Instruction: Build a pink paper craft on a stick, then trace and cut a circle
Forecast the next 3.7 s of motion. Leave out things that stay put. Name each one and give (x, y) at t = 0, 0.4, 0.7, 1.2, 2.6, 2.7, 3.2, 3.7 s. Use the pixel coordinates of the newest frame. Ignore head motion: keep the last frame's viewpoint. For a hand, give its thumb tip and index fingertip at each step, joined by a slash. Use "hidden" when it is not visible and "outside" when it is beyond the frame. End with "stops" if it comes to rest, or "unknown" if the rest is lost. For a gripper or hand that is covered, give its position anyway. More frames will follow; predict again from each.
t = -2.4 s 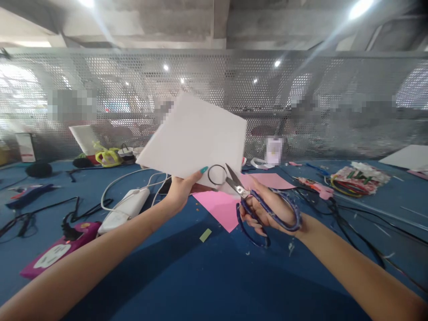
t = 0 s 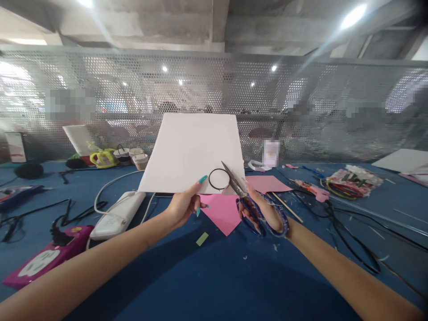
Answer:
white sheet with traced circle: (196, 153) (198, 150) (200, 146) (203, 145) (203, 147) (203, 146) (204, 147) (201, 152)
scissors with blue patterned handles: (251, 202) (248, 201) (249, 201) (249, 203) (246, 205) (246, 205) (244, 205) (238, 214)
left hand: (202, 181)/(206, 189) (201, 180)/(205, 183) (200, 178)/(203, 181) (198, 176)/(201, 180) (198, 179)/(198, 188) (198, 179)/(199, 186) (199, 177)/(199, 183) (202, 178)/(204, 189)
right hand: (246, 185)/(242, 212) (241, 190)/(243, 211) (235, 194)/(245, 214) (230, 201)/(250, 220) (235, 195)/(241, 218) (234, 195)/(241, 218) (233, 198)/(240, 218) (232, 194)/(231, 223)

